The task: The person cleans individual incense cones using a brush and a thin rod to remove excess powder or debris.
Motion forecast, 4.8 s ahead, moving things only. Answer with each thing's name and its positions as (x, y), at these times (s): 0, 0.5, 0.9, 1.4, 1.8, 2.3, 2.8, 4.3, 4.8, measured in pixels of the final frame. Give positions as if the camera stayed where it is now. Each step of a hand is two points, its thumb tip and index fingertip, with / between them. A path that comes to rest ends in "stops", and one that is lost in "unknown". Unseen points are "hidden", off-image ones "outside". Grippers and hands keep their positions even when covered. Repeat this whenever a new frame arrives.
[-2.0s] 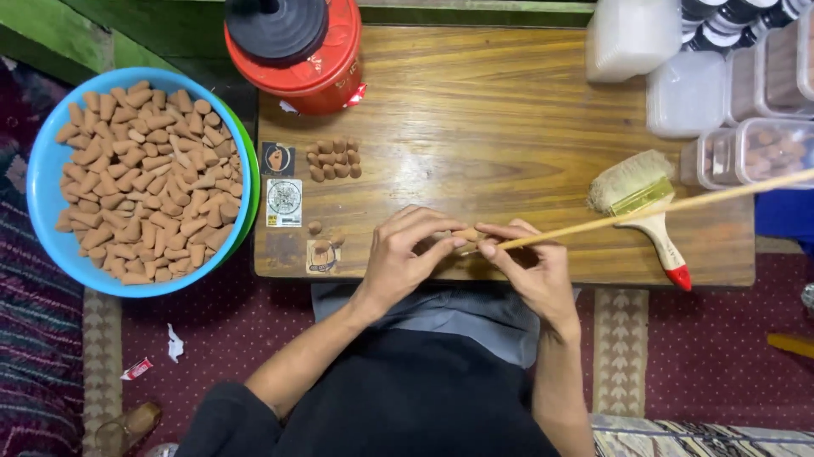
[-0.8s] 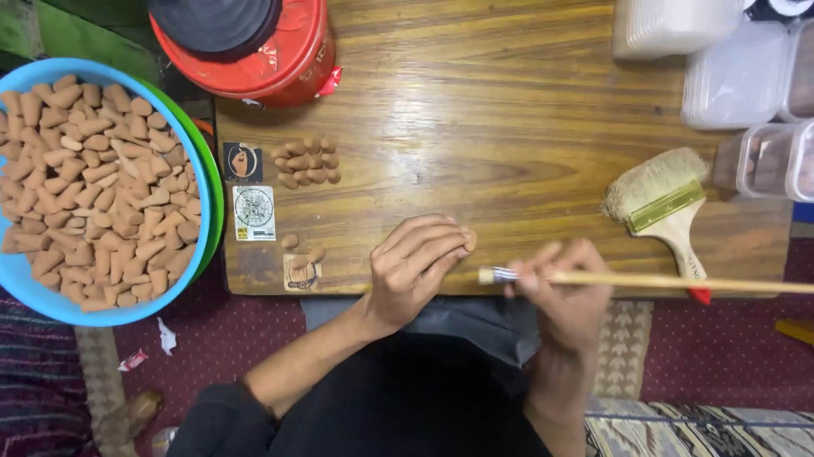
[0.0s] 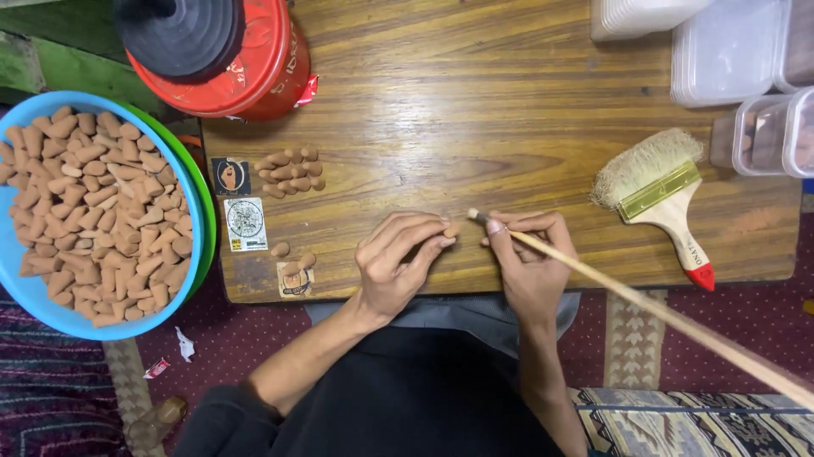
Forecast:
long thin wooden brush: (630, 294) (646, 274) (632, 263) (624, 286) (626, 302) (632, 252) (638, 278) (627, 268) (637, 299)
brown incense cone: (452, 230) (462, 235) (455, 235) (444, 232) (448, 237) (449, 235) (448, 237) (435, 246) (454, 251)
left hand: (449, 232)/(449, 226) (460, 238)/(465, 234) (454, 243)/(460, 237) (443, 236)/(444, 231) (445, 238)/(444, 234) (447, 239)/(449, 236) (447, 245)/(451, 240) (437, 246)/(444, 238) (457, 260)/(456, 249)
right hand: (491, 221)/(509, 227) (500, 272)/(530, 268) (508, 270)/(536, 266) (488, 228)/(509, 232) (477, 249)/(503, 252) (497, 242)/(521, 242) (492, 213)/(513, 214) (484, 229)/(498, 223) (457, 253)/(458, 232)

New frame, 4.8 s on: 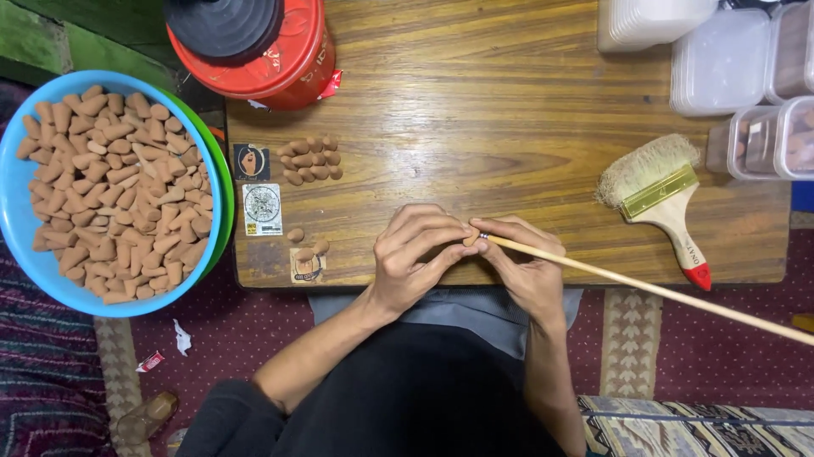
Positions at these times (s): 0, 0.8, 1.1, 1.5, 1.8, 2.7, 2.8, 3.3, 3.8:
long thin wooden brush: (642, 284) (615, 236) (624, 246) (633, 243) (635, 280) (636, 234) (642, 254) (636, 270) (638, 260)
brown incense cone: (469, 235) (455, 229) (454, 229) (453, 227) (465, 235) (459, 233) stops
left hand: (472, 244)/(471, 233) (457, 232)/(461, 228) (454, 231)/(459, 226) (452, 230)/(453, 212) (469, 240)/(471, 228) (454, 234)/(458, 229) (454, 233)/(457, 229) (458, 225)/(458, 215) (455, 237)/(459, 222)
right hand: (469, 241)/(471, 220) (505, 245)/(527, 239) (504, 261)/(529, 250) (484, 236)/(494, 213) (464, 240)/(465, 223) (504, 226)/(528, 225) (504, 216)/(525, 214) (500, 216)/(523, 216) (509, 212)/(530, 214)

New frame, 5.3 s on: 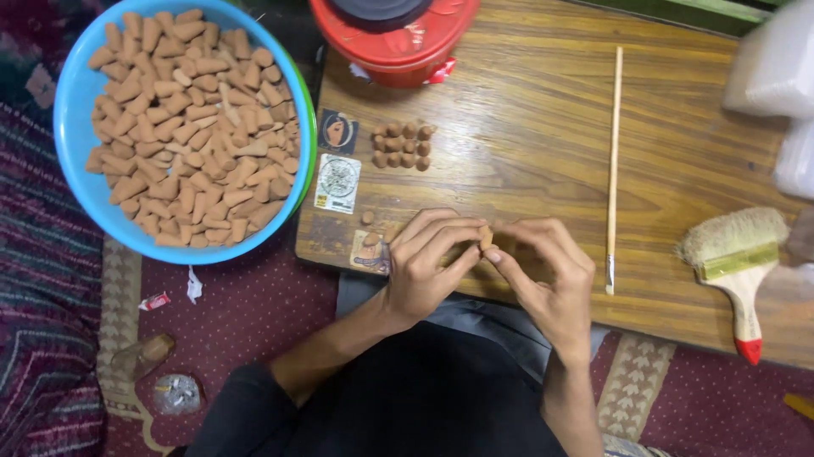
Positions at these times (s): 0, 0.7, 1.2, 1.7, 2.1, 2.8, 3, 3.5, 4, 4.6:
long thin wooden brush: (614, 169) (614, 169) (614, 169) (614, 169) (614, 169) (631, 177) (617, 196) (592, 213) (689, 154) (729, 254)
brown incense cone: (486, 237) (383, 181) (379, 175) stops
brown incense cone: (390, 236) (390, 236) (390, 236) (389, 233) (429, 220) (537, 239) (546, 240) (530, 233) (526, 238) (529, 243)
left hand: (487, 236)/(484, 233) (369, 214)/(343, 188) (367, 217)/(349, 193) (338, 211)/(349, 194) (373, 224)/(354, 198) (536, 247)/(544, 220) (551, 248)/(560, 235) (539, 243)/(540, 229) (535, 251)/(534, 240) (533, 255)/(532, 246)
right hand: (482, 250)/(493, 222) (391, 185)/(389, 178) (380, 181)/(380, 169) (375, 223)/(373, 204) (417, 225)/(420, 218) (619, 257)/(634, 250) (629, 262)/(628, 259) (571, 266)/(581, 270) (573, 256)/(592, 220) (553, 253)/(578, 252)

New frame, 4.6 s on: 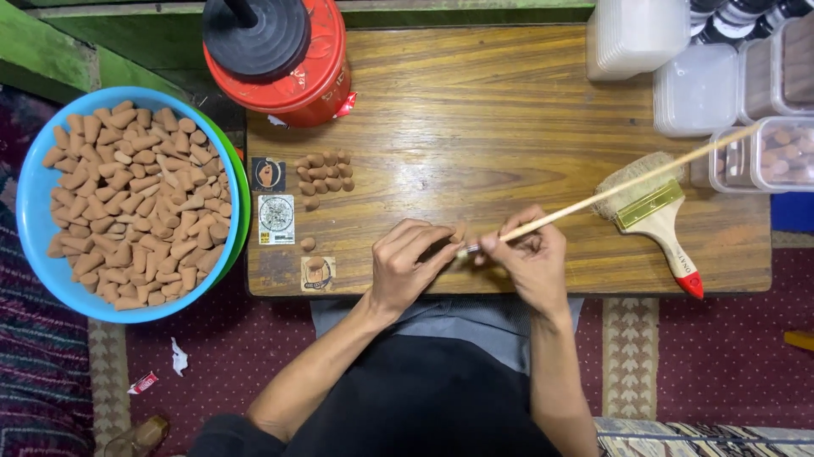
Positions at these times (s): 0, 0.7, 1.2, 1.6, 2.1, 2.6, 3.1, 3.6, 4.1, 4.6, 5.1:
long thin wooden brush: (604, 194) (634, 183) (600, 186) (608, 201) (637, 232) (616, 204) (629, 210) (631, 171) (634, 192) (641, 231) (635, 242)
left hand: (457, 242)/(453, 233) (460, 245)/(454, 237) (458, 245)/(453, 237) (454, 245)/(451, 238) (460, 246)/(449, 238) (459, 247)/(453, 239) (455, 246)/(454, 235) (454, 244)/(449, 216) (453, 243)/(451, 219) (460, 251)/(454, 243) (460, 252)/(451, 244)
right hand: (479, 237)/(501, 231) (482, 211)/(497, 213) (469, 257)/(491, 246) (479, 235)/(500, 231) (480, 231)/(497, 234) (485, 225)/(503, 228) (466, 239)/(484, 236) (474, 217)/(487, 216) (467, 240)/(484, 235) (487, 221)/(500, 225) (476, 242)/(492, 245)

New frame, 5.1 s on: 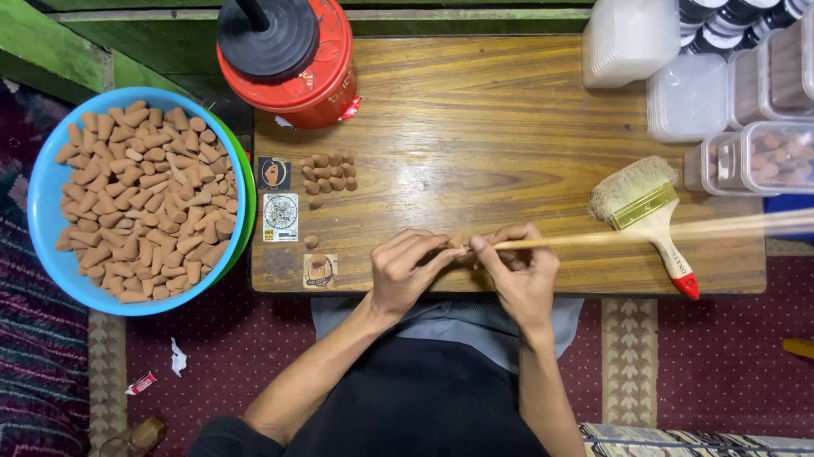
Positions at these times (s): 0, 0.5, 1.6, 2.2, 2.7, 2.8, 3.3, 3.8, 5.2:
long thin wooden brush: (630, 236) (614, 214) (634, 192) (641, 209) (633, 217) (627, 202) (613, 201) (638, 210) (616, 220)
left hand: (460, 249)/(451, 240) (459, 247)/(450, 241) (453, 242)/(452, 228) (453, 240)/(451, 230) (454, 239)/(451, 217) (450, 237)/(451, 219) (448, 238)/(452, 221) (447, 237)/(449, 220) (453, 237)/(454, 226)
right hand: (476, 240)/(491, 243) (482, 233)/(496, 233) (484, 207)/(495, 212) (485, 213)/(495, 217) (452, 253)/(466, 251) (473, 223)/(484, 225) (459, 235)/(469, 232) (478, 208)/(488, 213) (480, 219)/(492, 224)

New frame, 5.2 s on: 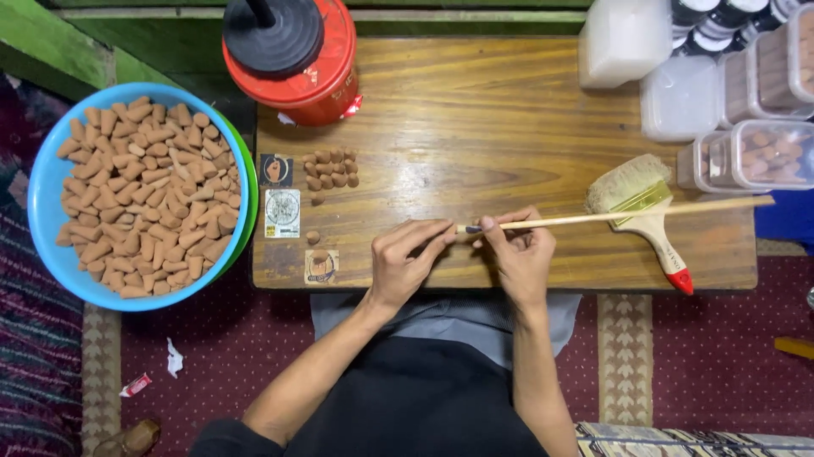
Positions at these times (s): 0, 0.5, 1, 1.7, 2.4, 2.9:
long thin wooden brush: (613, 216) (632, 242) (608, 246) (638, 249) (658, 238) (659, 214)
brown incense cone: (450, 231) (449, 231) (449, 231) (462, 221) (508, 212) (489, 212)
left hand: (454, 233)/(456, 222) (452, 234)/(454, 224) (452, 235)/(451, 225) (469, 225)/(459, 212) (513, 223)/(509, 206) (493, 221)/(488, 206)
right hand: (481, 216)/(492, 220) (482, 223)/(493, 231) (484, 221)/(494, 228) (500, 212)/(509, 214) (517, 219)/(507, 207) (513, 208)/(520, 214)

